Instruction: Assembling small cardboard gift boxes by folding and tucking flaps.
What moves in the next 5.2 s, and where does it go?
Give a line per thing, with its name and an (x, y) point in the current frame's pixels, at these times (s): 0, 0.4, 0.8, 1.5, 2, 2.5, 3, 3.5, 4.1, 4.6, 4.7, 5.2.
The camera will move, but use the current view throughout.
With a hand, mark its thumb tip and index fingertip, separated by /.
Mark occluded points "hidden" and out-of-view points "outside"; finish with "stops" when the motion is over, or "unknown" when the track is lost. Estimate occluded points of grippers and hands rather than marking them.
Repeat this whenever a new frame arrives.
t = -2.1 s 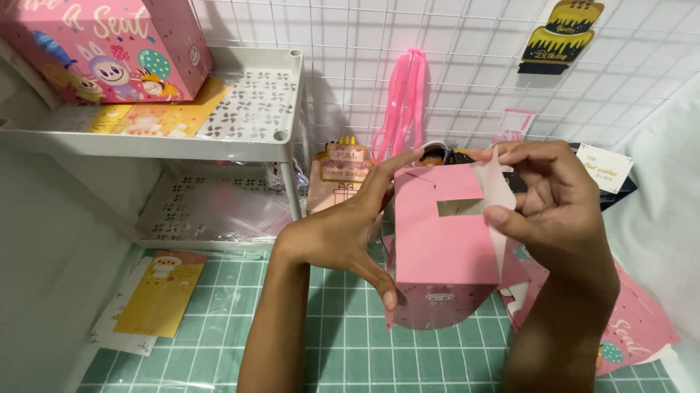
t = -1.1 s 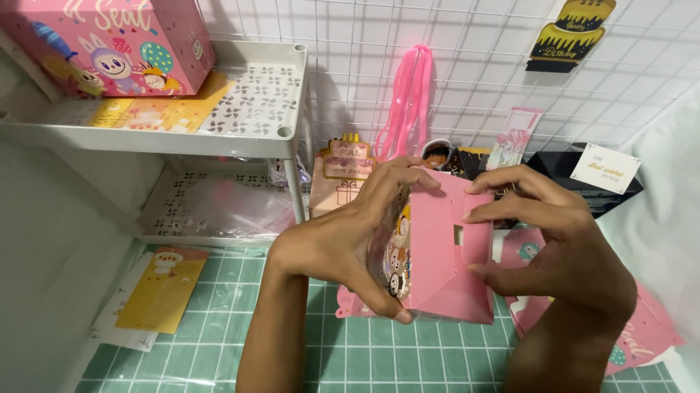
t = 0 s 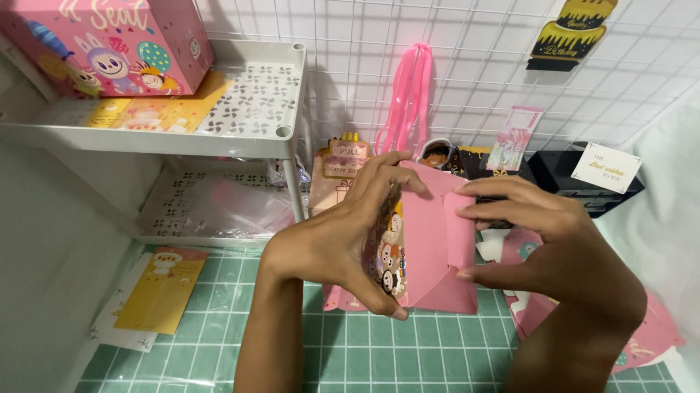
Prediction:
small pink cardboard gift box with handle: (429, 240) (435, 236) (434, 229) (455, 185) (461, 260) (421, 269) (410, 273) (409, 272) (411, 272) (408, 271) (408, 269) (403, 266)
left hand: (396, 315)/(425, 196) (403, 319)/(425, 195) (409, 306)/(426, 187) (384, 159)/(385, 137) (375, 195)/(374, 211) (394, 245)/(398, 228) (370, 240)/(374, 235) (373, 245)/(378, 232) (367, 242)/(370, 224) (367, 242)/(369, 223) (366, 242)/(369, 223) (366, 231)/(368, 234)
right hand: (462, 279)/(462, 218) (468, 255)/(466, 192) (445, 226)/(435, 195) (489, 268)/(523, 135) (512, 209)/(530, 177) (408, 233)/(435, 222) (408, 287)/(417, 296) (393, 305)/(401, 304) (406, 305)/(409, 296) (392, 305)/(393, 283) (391, 297)/(395, 281) (448, 226)/(451, 234)

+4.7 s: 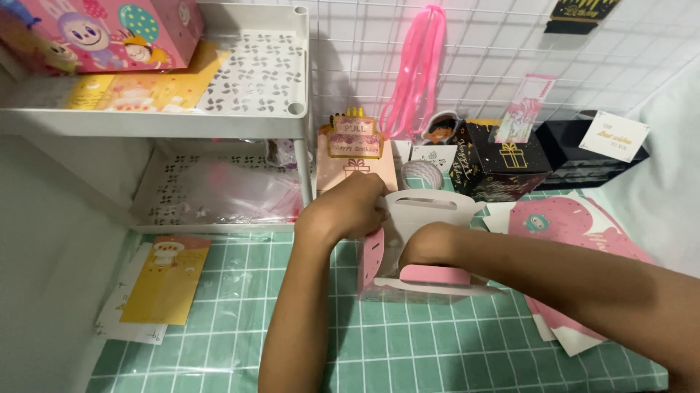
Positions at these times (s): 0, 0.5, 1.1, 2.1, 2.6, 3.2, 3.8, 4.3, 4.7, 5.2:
small pink cardboard gift box with handle: (422, 249) (423, 247) (438, 258) (436, 253) (432, 253) (425, 253) stops
left hand: (381, 224)/(382, 204) (381, 213)/(383, 216) (444, 202)/(432, 197) (406, 279)/(399, 271) (400, 285)/(391, 269) (395, 273)/(390, 264) (384, 276)/(382, 259) (388, 274)/(385, 261) (394, 269)/(386, 259) (399, 261)/(384, 240)
right hand: (403, 276)/(405, 260) (472, 204)/(473, 213) (470, 254)/(464, 226) (489, 250)/(481, 228) (504, 280)/(471, 242) (490, 294)/(440, 252) (458, 293)/(459, 231) (447, 287)/(455, 233) (467, 277)/(449, 238) (467, 265)/(449, 238)

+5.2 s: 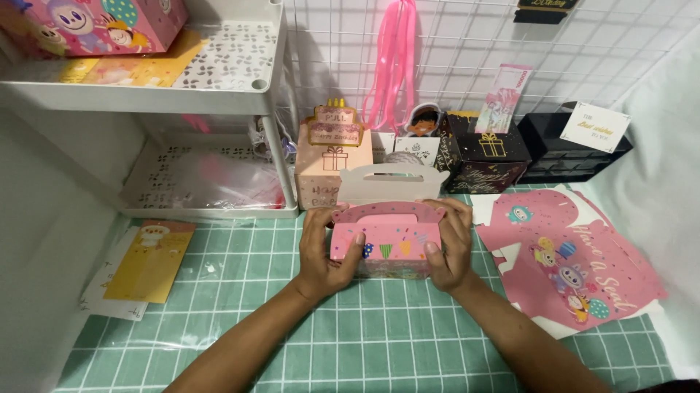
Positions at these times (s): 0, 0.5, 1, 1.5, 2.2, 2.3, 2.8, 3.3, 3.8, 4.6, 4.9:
small pink cardboard gift box with handle: (387, 229) (386, 226) (381, 226) (385, 225) (384, 226) (383, 226) (377, 229) (387, 237) (391, 238) (402, 229) (398, 221)
left hand: (361, 236)/(347, 216) (361, 232)/(351, 207) (354, 233)/(342, 191) (341, 223)/(345, 210) (348, 226)/(343, 215) (348, 227)/(343, 218) (355, 244)/(357, 214) (358, 239)/(341, 249) (362, 240)/(341, 248) (346, 180)/(349, 214) (367, 211)/(343, 211)
right hand: (431, 243)/(418, 218) (424, 243)/(427, 205) (421, 245)/(422, 205) (423, 246)/(433, 203) (423, 243)/(434, 205) (418, 240)/(430, 200) (405, 243)/(394, 197) (434, 277)/(433, 267) (437, 278)/(443, 278) (454, 281)/(432, 245) (429, 268)/(384, 201)

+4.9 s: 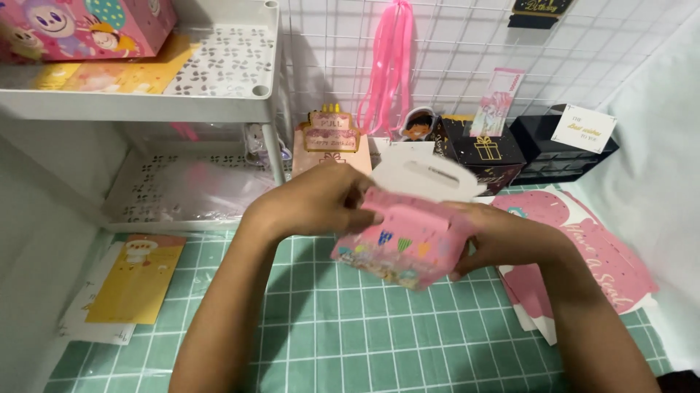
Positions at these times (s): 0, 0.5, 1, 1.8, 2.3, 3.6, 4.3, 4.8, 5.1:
small pink cardboard gift box with handle: (407, 229) (405, 241) (402, 245) (399, 252) (405, 250) (401, 218) (399, 217) stops
left hand: (374, 220)/(350, 221) (366, 244)/(380, 228) (372, 260)/(387, 246) (380, 265)/(377, 250) (398, 276)/(377, 258) (388, 188)/(382, 182) (382, 183)/(380, 179) (376, 170)/(358, 168) (372, 175)/(355, 170)
right hand: (441, 276)/(391, 209) (432, 245)/(419, 235) (419, 244)/(430, 248) (419, 266)/(412, 260) (456, 205)/(451, 194) (407, 180)/(410, 172) (418, 172)/(420, 158) (450, 187)/(432, 188) (432, 200)/(410, 214)

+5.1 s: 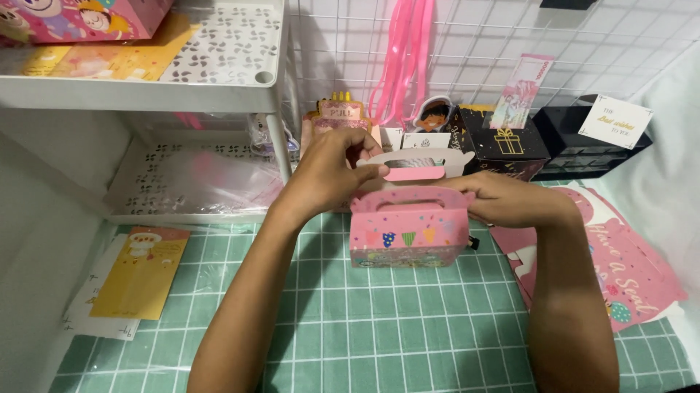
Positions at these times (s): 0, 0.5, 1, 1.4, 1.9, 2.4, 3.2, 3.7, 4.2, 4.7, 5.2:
small pink cardboard gift box with handle: (409, 218) (412, 221) (416, 223) (411, 223) (413, 221) (406, 222) (404, 226) (403, 229) (403, 231) (408, 233) (413, 236)
left hand: (387, 171)/(369, 166) (392, 184)/(371, 173) (379, 208)/(383, 220) (405, 216)/(384, 220) (350, 200)/(347, 212) (348, 199)/(373, 162) (391, 194)/(393, 195) (390, 203)/(395, 206) (393, 215)/(375, 218) (394, 216)/(364, 217) (387, 222)/(380, 225)
right hand: (451, 200)/(426, 214) (436, 207)/(424, 218) (439, 213)/(445, 224) (467, 211)/(469, 226) (478, 210)/(466, 212) (444, 245)/(442, 229) (434, 218)/(425, 213) (445, 212)/(417, 171) (433, 206)/(420, 190) (435, 227)/(436, 183) (424, 230)/(422, 216)

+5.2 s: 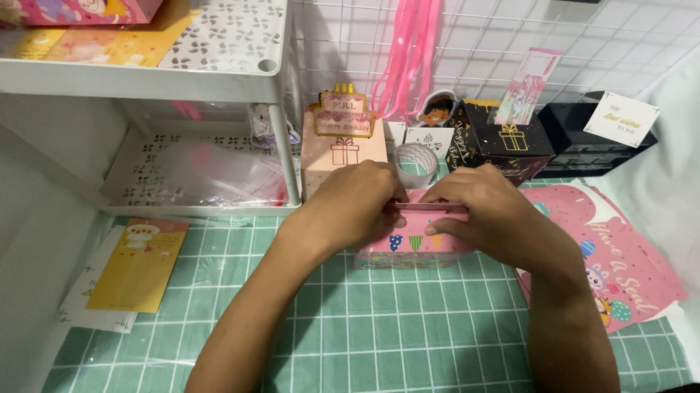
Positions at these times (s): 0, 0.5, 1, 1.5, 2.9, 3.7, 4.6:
left hand: (390, 216)/(382, 220) (398, 212)/(386, 219) (428, 201)/(398, 219) (399, 210)/(404, 216) (417, 214)/(414, 218) (412, 216)/(424, 217) (430, 215)/(438, 210)
right hand: (428, 225)/(425, 211) (435, 212)/(434, 202) (439, 211)/(430, 207) (434, 207)/(436, 199) (446, 214)/(432, 214) (478, 210)/(466, 208) (464, 211)/(456, 206)

